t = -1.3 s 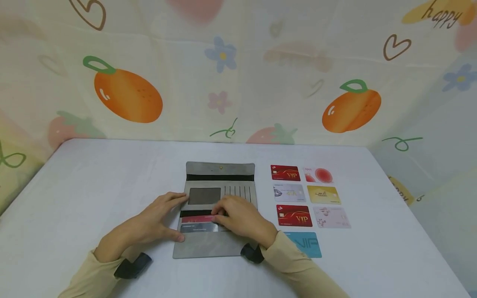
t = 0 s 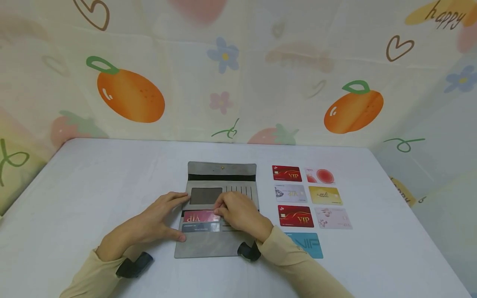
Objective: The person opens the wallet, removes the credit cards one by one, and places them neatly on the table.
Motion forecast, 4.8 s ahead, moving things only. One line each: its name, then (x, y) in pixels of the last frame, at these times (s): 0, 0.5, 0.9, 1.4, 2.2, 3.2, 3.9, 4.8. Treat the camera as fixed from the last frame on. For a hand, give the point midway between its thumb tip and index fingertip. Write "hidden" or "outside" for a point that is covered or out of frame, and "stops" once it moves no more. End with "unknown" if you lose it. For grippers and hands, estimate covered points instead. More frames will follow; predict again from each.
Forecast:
red VIP card: (201, 217) (202, 215) (203, 214) (202, 214) (205, 206) (243, 209) (282, 215) (321, 225)
right hand: (211, 210) (211, 207) (207, 210) (206, 211) (206, 200) (244, 203) (280, 208) (317, 217)

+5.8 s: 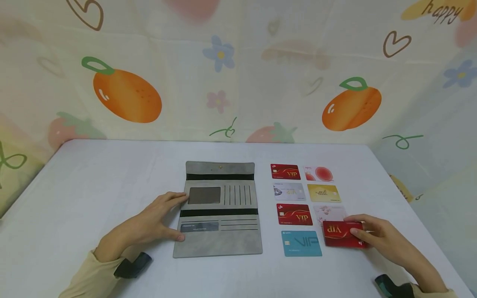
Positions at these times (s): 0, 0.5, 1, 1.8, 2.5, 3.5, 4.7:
right hand: (341, 224) (342, 231) (345, 226) (324, 212) (297, 205) (243, 210) (214, 221)

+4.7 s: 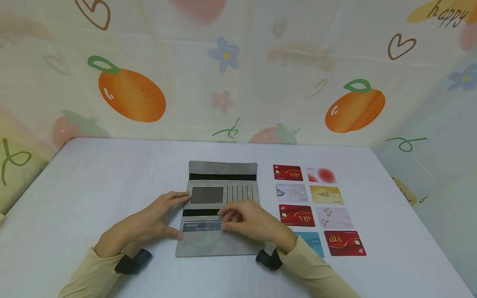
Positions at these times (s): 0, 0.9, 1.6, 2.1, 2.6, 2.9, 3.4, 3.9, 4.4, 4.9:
black VIP card: (202, 226) (202, 226) (201, 226) (202, 226) (202, 226) (202, 225) (202, 220) (207, 215) (231, 195) (254, 182)
right hand: (217, 221) (215, 226) (215, 225) (211, 225) (212, 220) (213, 217) (211, 213) (212, 209) (236, 188) (257, 175)

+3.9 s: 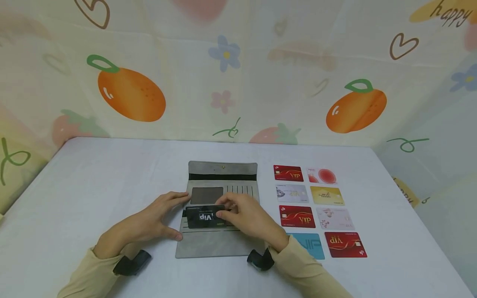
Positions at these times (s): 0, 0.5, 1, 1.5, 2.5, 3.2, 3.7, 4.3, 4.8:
black VIP card: (206, 216) (231, 195) (254, 182) (266, 179) (320, 175) (339, 173) (354, 174) (355, 177) (354, 179)
right hand: (212, 210) (236, 188) (257, 176) (270, 172) (323, 167) (344, 166) (358, 166) (361, 172) (360, 174)

